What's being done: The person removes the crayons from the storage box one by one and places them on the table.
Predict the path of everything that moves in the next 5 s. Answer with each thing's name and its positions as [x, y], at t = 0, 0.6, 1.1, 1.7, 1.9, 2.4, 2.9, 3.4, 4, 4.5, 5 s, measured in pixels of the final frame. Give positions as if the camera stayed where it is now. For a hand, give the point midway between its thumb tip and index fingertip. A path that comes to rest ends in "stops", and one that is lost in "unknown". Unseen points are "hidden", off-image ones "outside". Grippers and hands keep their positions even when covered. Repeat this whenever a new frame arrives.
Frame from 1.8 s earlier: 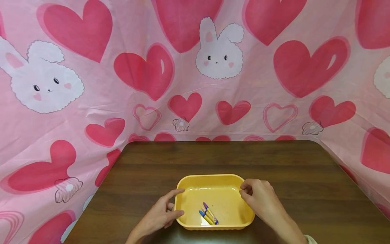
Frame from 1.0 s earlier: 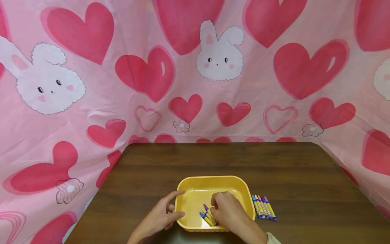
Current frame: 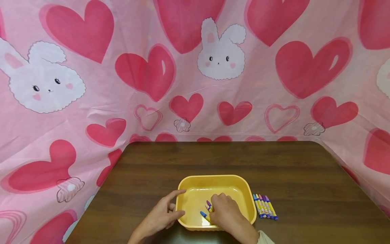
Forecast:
purple crayon with yellow wrapper: [212, 209] [211, 211] [215, 202] [225, 195] [228, 195] [239, 195] [251, 197] [268, 199] [276, 203] [274, 207] [275, 207]
right hand: [215, 216] [215, 219] [217, 209] [224, 200] [229, 200] [239, 200] [250, 201] [267, 202] [278, 209] stops

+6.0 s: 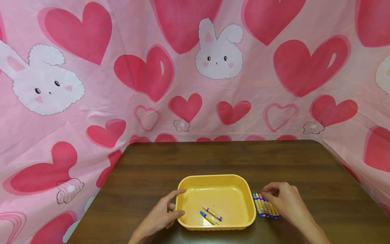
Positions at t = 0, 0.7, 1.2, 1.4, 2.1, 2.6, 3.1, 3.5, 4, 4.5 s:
pale pink crayon with yellow wrapper: [213, 214] [213, 214] [213, 214] [213, 214] [211, 214] [212, 214] [214, 207] [239, 191] [276, 197] [276, 206]
right hand: [264, 195] [239, 193] [222, 199] [216, 203] [212, 215] [214, 217] [217, 209] [241, 195] [277, 200] [279, 209]

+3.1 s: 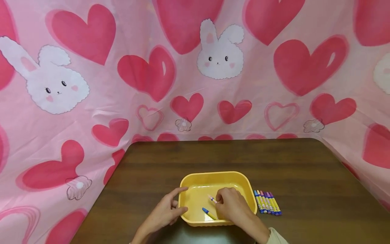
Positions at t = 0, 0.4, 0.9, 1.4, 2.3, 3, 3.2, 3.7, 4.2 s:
pale pink crayon with yellow wrapper: [216, 203] [241, 187] [277, 193] [277, 202] hidden [277, 201] stops
blue crayon with yellow wrapper: [211, 215] [211, 215] [211, 215] [211, 215] [211, 215] [212, 210] [217, 203] [258, 192] hidden
right hand: [219, 205] [243, 191] [278, 197] [280, 205] [240, 193] [218, 213] [220, 206] [259, 196] unknown

